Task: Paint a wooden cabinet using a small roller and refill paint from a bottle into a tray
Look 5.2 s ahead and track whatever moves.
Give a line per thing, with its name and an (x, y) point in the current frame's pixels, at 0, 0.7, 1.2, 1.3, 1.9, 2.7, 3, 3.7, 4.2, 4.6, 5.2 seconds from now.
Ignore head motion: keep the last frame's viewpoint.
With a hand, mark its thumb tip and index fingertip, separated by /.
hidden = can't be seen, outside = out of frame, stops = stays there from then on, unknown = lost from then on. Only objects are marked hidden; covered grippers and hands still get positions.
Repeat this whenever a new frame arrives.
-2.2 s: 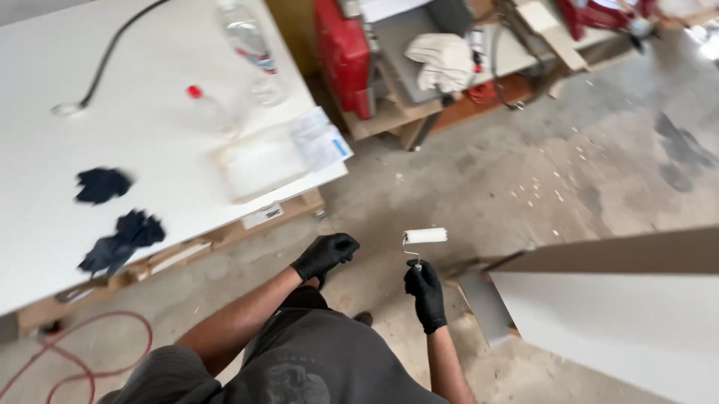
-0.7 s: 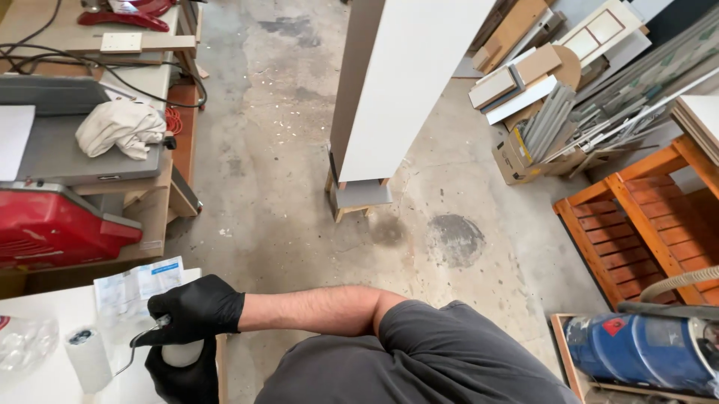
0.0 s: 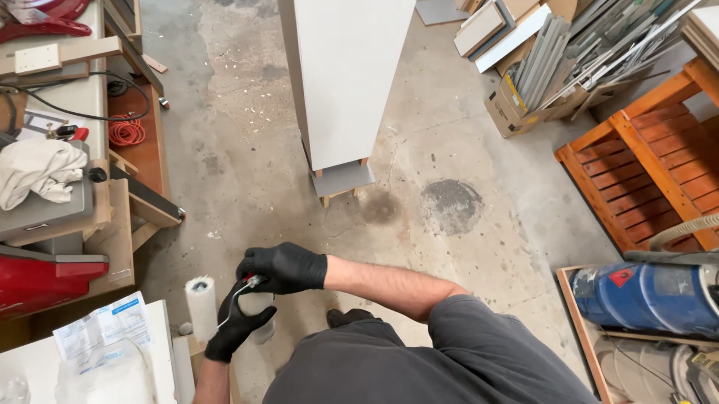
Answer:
small white paint roller: (203, 309) (278, 254) (154, 391) outside outside (66, 367) (79, 358) (80, 360) (82, 356) (75, 355) outside
small plastic paint bottle: (257, 309) (297, 270) (203, 380) (196, 403) outside outside outside outside outside outside outside
red bottle cap: (247, 277) (304, 249) (182, 367) (166, 390) outside (98, 366) (108, 358) (110, 357) (111, 353) (105, 354) outside
left hand: (272, 307)/(258, 276) (318, 279)/(300, 254) (229, 374)/(200, 364) (224, 380)/(198, 386) outside outside outside outside outside outside outside
right hand: (253, 282)/(241, 277) (305, 257)/(300, 245) (191, 373)/(172, 359) (173, 398)/(161, 382) outside (108, 374)/(98, 363) (116, 365)/(109, 354) (118, 363)/(113, 352) (120, 360)/(114, 350) (116, 361)/(108, 351) outside

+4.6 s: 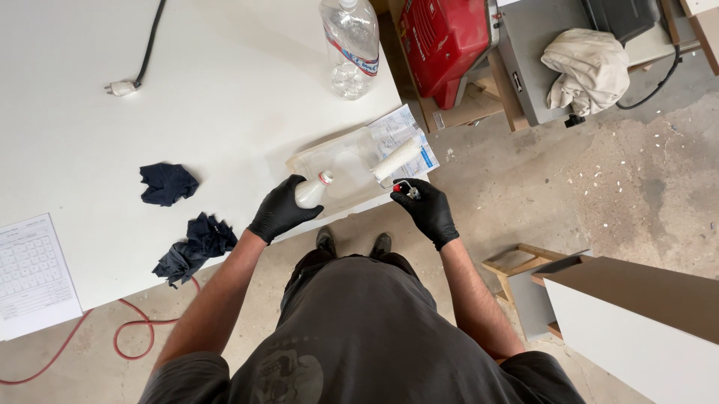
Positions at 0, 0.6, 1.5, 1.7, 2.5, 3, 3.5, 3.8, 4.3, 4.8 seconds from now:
small white paint roller: (395, 160) (310, 148) (310, 141) (305, 139) (322, 121) (339, 119) (428, 167) (390, 165) (343, 160) (344, 166)
small plastic paint bottle: (311, 191) (319, 183) (316, 183) (317, 184) (324, 168) (332, 171) (220, 132) (232, 119) (290, 101) (293, 113)
red bottle cap: (397, 187) (337, 176) (323, 180) (324, 183) (330, 160) (265, 135) (197, 109) (211, 100) (283, 87) (288, 96)
left hand: (323, 211)/(307, 185) (332, 206)/(314, 171) (323, 211)/(312, 177) (323, 214)/(314, 179) (322, 190)/(312, 160) (331, 196)/(319, 166) (251, 157)/(215, 127) (263, 138)/(228, 104) (307, 115)/(280, 87) (287, 166)/(270, 153)
right hand: (389, 195)/(397, 185) (336, 187)/(339, 168) (322, 190)/(330, 176) (319, 182)/(331, 176) (320, 164)/(332, 159) (330, 160)/(341, 159) (388, 197)/(387, 199) (382, 207)/(388, 206) (353, 190)/(349, 174) (352, 186)/(349, 174)

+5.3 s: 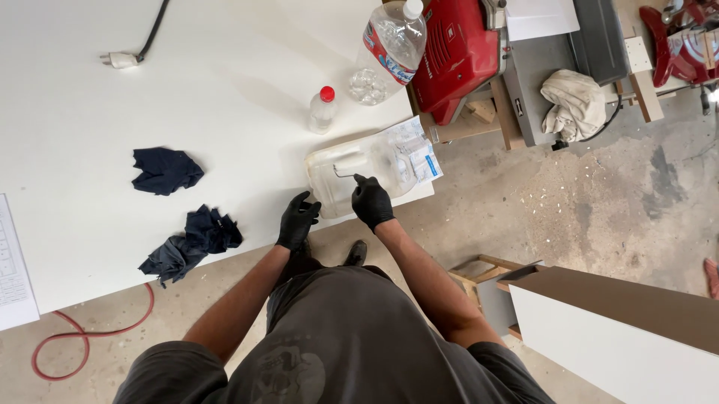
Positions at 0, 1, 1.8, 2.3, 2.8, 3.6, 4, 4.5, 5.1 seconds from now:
small white paint roller: (351, 164) (358, 162) (357, 172) (361, 163) (343, 176) outside outside outside outside
left hand: (322, 202)/(308, 193) (322, 203)/(311, 196) (321, 202)/(311, 198) (321, 202)/(312, 199) (319, 203)/(312, 200) (442, 347)/(438, 344) outside outside outside
right hand: (360, 187)/(355, 175) (369, 184)/(364, 174) (366, 190)/(362, 180) (369, 183)/(365, 174) (355, 195)/(351, 184) outside outside outside outside

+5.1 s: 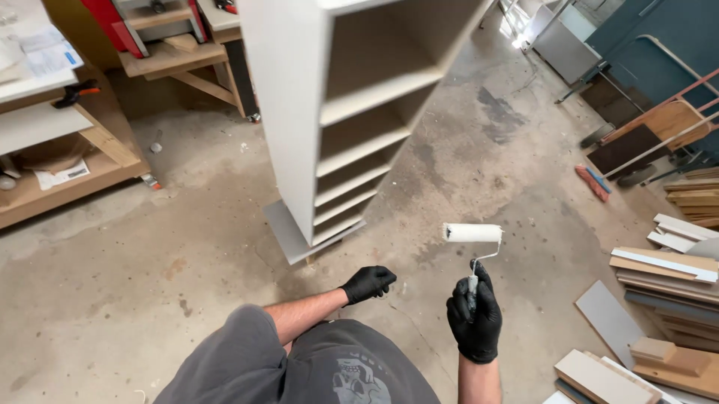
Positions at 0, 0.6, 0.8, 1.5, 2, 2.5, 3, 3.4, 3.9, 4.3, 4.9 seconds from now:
small white paint roller: (472, 233) (517, 134) (501, 97) (491, 67) (497, 45) (465, 54) (476, 12) (476, 20) (485, 17) (479, 41) (452, 43)
left hand: (394, 276)/(392, 282) (459, 210)/(456, 216) (460, 176)/(458, 181) (495, 170)/(490, 174) (498, 150)/(490, 153) (458, 116)/(429, 115) (449, 124)/(429, 119) (447, 124)/(428, 120) (441, 128)/(422, 125) (444, 126)/(426, 121) (447, 125)/(427, 121)
right hand: (479, 283)/(473, 260) (538, 166)/(529, 153) (527, 124)/(515, 114) (511, 70)/(500, 68) (508, 62)/(507, 50) (477, 75)/(475, 60) (483, 49)/(486, 29) (482, 51)/(485, 32) (491, 50)/(494, 30) (483, 61)/(489, 42) (465, 64)/(458, 52)

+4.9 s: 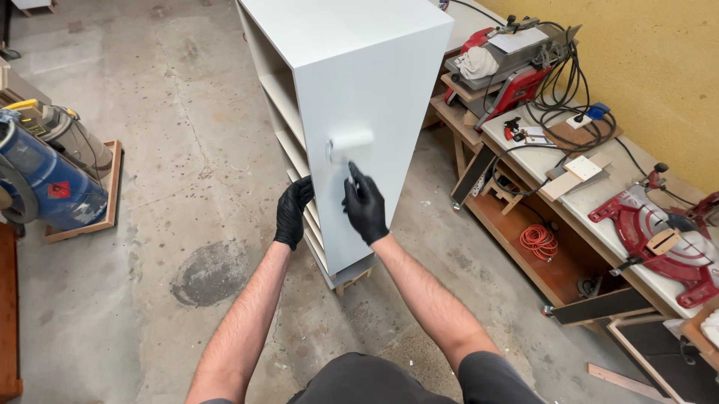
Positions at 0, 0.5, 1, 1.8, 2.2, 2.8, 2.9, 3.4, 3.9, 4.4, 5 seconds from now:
small white paint roller: (351, 143) (365, 151) (377, 147) (441, 40) (427, 106) (402, 183) (404, 175) (399, 180) (387, 180) (374, 185) (361, 185)
right hand: (350, 177)/(352, 159) (363, 183)/(367, 166) (374, 177)/(380, 161) (431, 98)/(437, 80) (423, 141)/(426, 130) (402, 206)/(405, 195) (403, 200)/(407, 189) (400, 203)/(403, 191) (389, 203)/(393, 189) (375, 209)/(379, 195) (363, 211)/(365, 196)

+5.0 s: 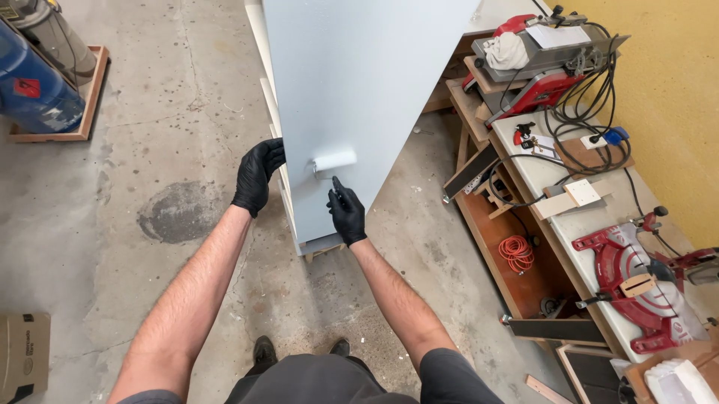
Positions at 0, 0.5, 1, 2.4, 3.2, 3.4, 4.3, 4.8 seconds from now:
small white paint roller: (334, 160) (321, 160) (306, 167) (333, 11) (309, 165) (299, 205) (359, 145) (377, 149)
left hand: (266, 143)/(282, 139) (260, 141)/(284, 140) (256, 133)/(287, 137) (262, 137)/(290, 137) (259, 126)/(286, 137) stops
right hand: (331, 189)/(336, 174) (318, 191)/(323, 175) (301, 196)/(307, 181) (321, 94)/(332, 68) (305, 198)/(310, 185) (294, 226)/(302, 215) (350, 180)/(357, 167) (365, 180)/(373, 169)

